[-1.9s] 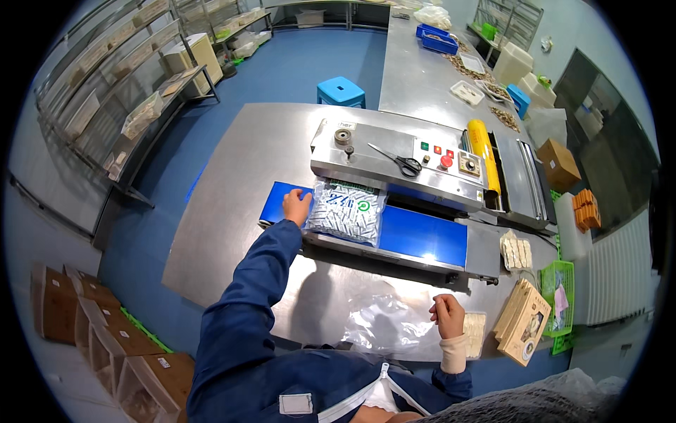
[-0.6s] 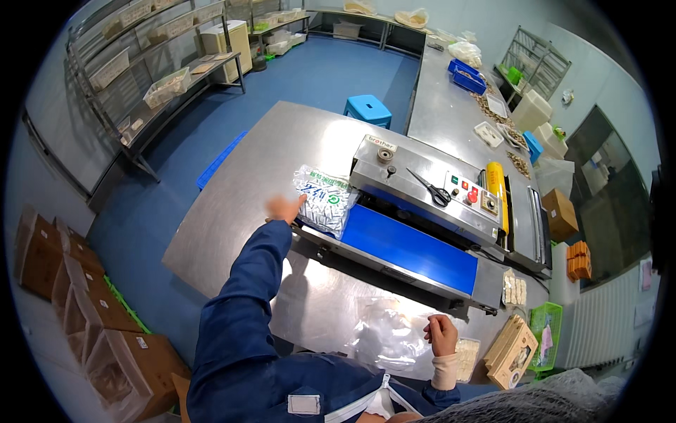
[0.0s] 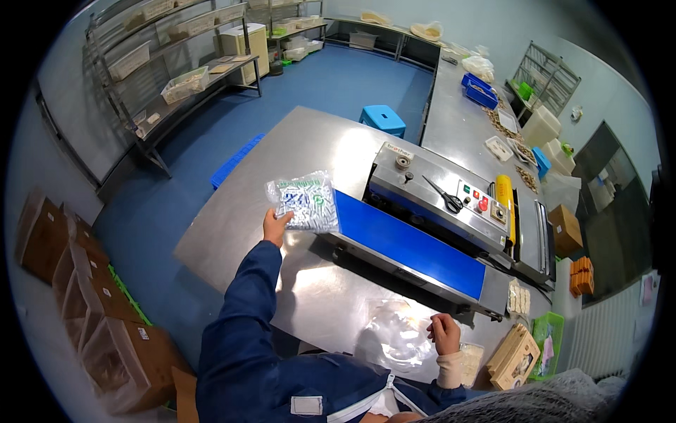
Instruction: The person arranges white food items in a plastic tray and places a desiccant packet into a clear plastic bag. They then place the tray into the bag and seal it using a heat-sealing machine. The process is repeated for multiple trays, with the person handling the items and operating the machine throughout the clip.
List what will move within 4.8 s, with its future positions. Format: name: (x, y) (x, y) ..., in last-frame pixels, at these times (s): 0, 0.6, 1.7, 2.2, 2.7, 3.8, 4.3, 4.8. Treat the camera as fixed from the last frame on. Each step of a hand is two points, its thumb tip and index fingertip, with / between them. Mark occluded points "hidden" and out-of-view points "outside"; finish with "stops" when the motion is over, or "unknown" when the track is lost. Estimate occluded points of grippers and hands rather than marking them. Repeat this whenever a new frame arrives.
printed bag of desiccant packets: (304, 203) (329, 306) (250, 267) (244, 256) stops
clear plastic bag: (394, 334) (394, 334) (394, 334) (391, 341) (388, 338) (403, 357) (379, 343) (370, 332)
left hand: (292, 214)/(286, 212) (297, 303)/(294, 287) (237, 275)/(247, 270) (338, 325)/(337, 322) (373, 340)/(374, 331) (411, 363)/(407, 348) (382, 347)/(381, 339) (358, 344)/(353, 337)
right hand: (436, 318)/(433, 319) (363, 303)/(361, 309) (418, 305)/(415, 299) (418, 367)/(422, 367) (423, 350)/(424, 350) (430, 389)/(433, 386) (445, 386)/(441, 385) (447, 378)/(444, 378)

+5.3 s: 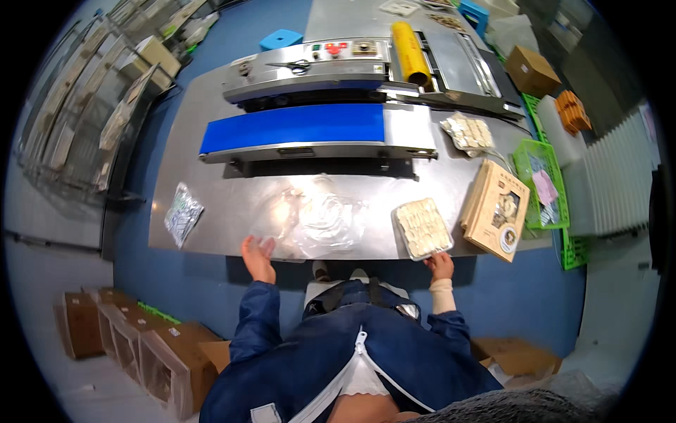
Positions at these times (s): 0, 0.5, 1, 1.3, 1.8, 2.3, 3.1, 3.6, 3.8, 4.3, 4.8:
clear plastic bag: (296, 224) (303, 225) (303, 220) (309, 219) (315, 187) (318, 218) (305, 184) (333, 206) (336, 236) (318, 225) (368, 210)
plastic tray of white slices: (423, 227) (408, 215) (409, 213) (402, 217) (300, 271) (297, 280) (324, 275) (330, 277) (332, 279) (327, 255) (375, 215)
left hand: (257, 239)/(251, 233) (259, 238)/(256, 233) (256, 223)/(253, 217) (260, 214)/(261, 211) (295, 204)/(293, 194) (297, 225)/(298, 219) (286, 246)/(286, 212) (301, 241)/(291, 216) (304, 265)/(305, 243) (286, 220)/(301, 204) (353, 229)/(369, 221)
right hand: (435, 251)/(434, 255) (438, 226)/(440, 221) (408, 232)/(406, 232) (418, 237)/(415, 238) (335, 260)/(337, 264) (332, 271)/(335, 274) (366, 279)/(364, 278) (366, 234)/(351, 226) (364, 254)/(349, 252) (382, 245)/(367, 250) (395, 253)/(386, 261)

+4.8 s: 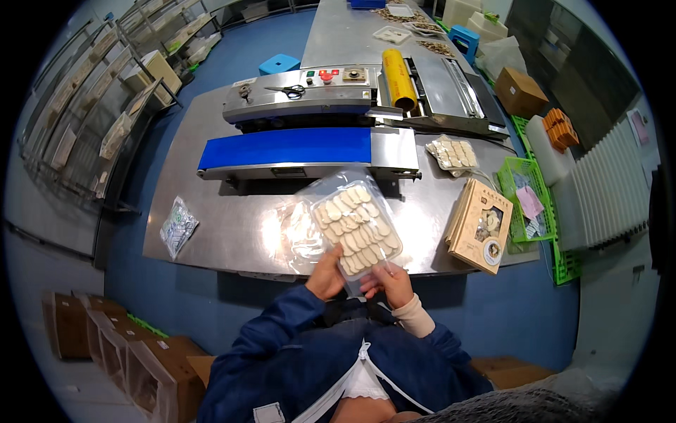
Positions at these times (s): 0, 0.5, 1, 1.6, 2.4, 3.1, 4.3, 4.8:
clear plastic bag: (352, 225) (405, 252) (408, 246) (444, 209) (452, 198) (472, 183) (254, 203) (239, 241)
plastic tray of white slices: (357, 227) (399, 248) (401, 240) (441, 204) (450, 195) (451, 197) (266, 220) (238, 241)
left hand: (338, 243)/(353, 236) (304, 226)/(343, 227) (354, 224)/(372, 228) (391, 201)/(402, 203) (401, 199)/(408, 199) (401, 212)/(417, 208) (247, 248)/(263, 232) (230, 266)/(237, 261)
right hand: (378, 265)/(370, 273) (419, 280)/(413, 289) (500, 247)/(498, 243) (529, 228)/(528, 229) (504, 194)/(507, 190) (502, 178)/(499, 162) (310, 170)/(299, 162) (337, 256)/(341, 239)

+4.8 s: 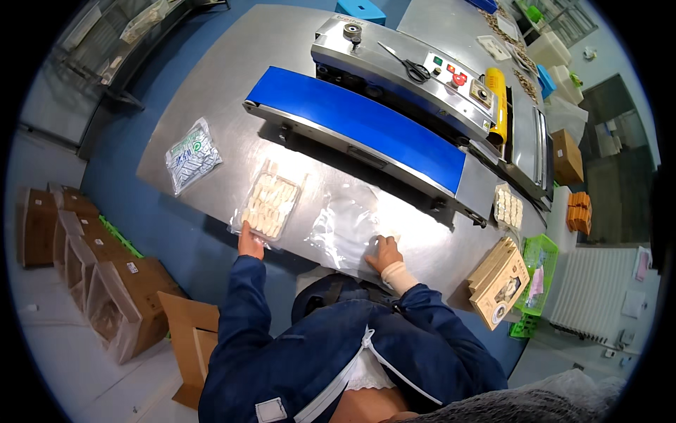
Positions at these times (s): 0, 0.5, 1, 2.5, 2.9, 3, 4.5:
clear plastic bag: (344, 224) (346, 225) (375, 245) (426, 267) (424, 272) (422, 253) (389, 245)
plastic tray of white slices: (508, 206) (508, 206) (508, 206) (508, 206) (509, 207) (510, 206) (554, 218)
left hand: (244, 222)/(252, 216) (328, 259)/(316, 245) (363, 268)/(358, 248) (412, 255)/(415, 242) (404, 256)/(406, 242) (410, 248)/(407, 231) (341, 238)/(339, 227)
right hand: (369, 256)/(379, 239) (387, 242)/(392, 229) (410, 258)/(416, 252) (479, 210)/(473, 212) (483, 208)/(482, 209) (487, 209)/(486, 210) (541, 247)/(537, 236)

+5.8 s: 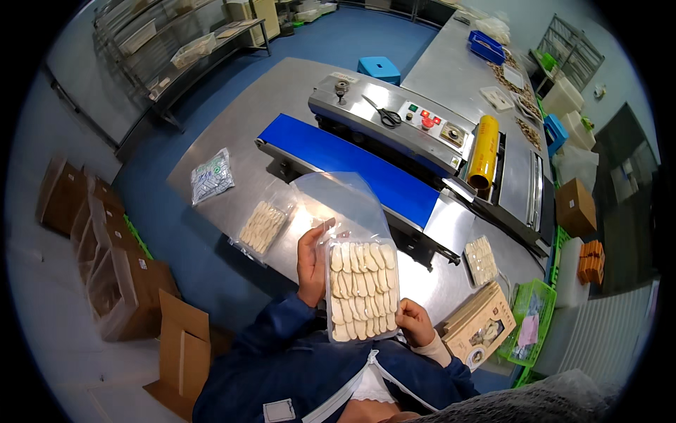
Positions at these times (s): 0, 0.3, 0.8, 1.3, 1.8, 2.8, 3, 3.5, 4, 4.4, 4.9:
clear plastic bag: (343, 215) (378, 237) (375, 265) (357, 249) (355, 227) (368, 256) (373, 260) (376, 260) (370, 260) (377, 263) (378, 264)
plastic tray of white slices: (362, 290) (374, 296) (371, 296) (359, 267) (362, 233) (370, 252) (374, 257) (377, 258) (370, 257) (376, 264) (378, 266)
left hand: (326, 249)/(324, 229) (350, 253)/(353, 235) (344, 260)/(350, 244) (324, 234)/(344, 229) (350, 257)/(360, 246) (325, 235)/(346, 230) (328, 239)/(349, 233) unknown
right hand: (396, 317)/(399, 317) (414, 253)/(396, 248) (404, 271)/(392, 263) (423, 265)/(404, 263) (384, 270)/(373, 278) (400, 296)/(408, 285) (396, 296)/(400, 285) (400, 304)/(408, 287) (404, 300)/(405, 285) (398, 302)/(401, 278) (394, 303)/(394, 279)

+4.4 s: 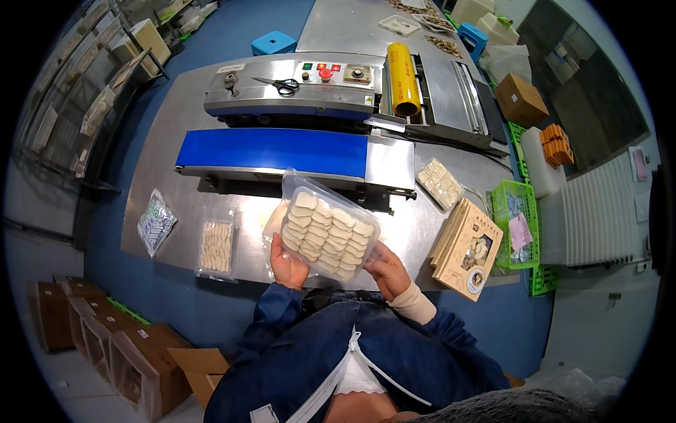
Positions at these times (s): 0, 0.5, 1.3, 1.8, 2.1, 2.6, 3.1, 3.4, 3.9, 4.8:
clear plastic bag: (328, 234) (330, 234) (356, 233) (412, 260) (401, 240) (405, 236) (421, 249) (423, 251) (321, 269) (264, 252)
plastic tray of white slices: (328, 235) (331, 237) (355, 236) (406, 259) (393, 236) (399, 232) (410, 247) (404, 258) (329, 266) (264, 257)
clear plastic bag: (269, 226) (269, 226) (269, 226) (269, 226) (269, 226) (269, 226) (269, 226) (269, 226) (269, 226) (325, 238)
small desiccant packet: hidden hidden hidden hidden hidden hidden (516, 243) (462, 232) hidden hidden
right hand: (367, 263)/(361, 238) (362, 266)/(353, 243) (398, 254)/(390, 255) (438, 277)/(434, 263) (518, 256)/(519, 254) (506, 257)/(512, 256) (514, 245)/(516, 234) (463, 253)/(467, 229) (367, 246)/(351, 237) (363, 224)/(365, 224)

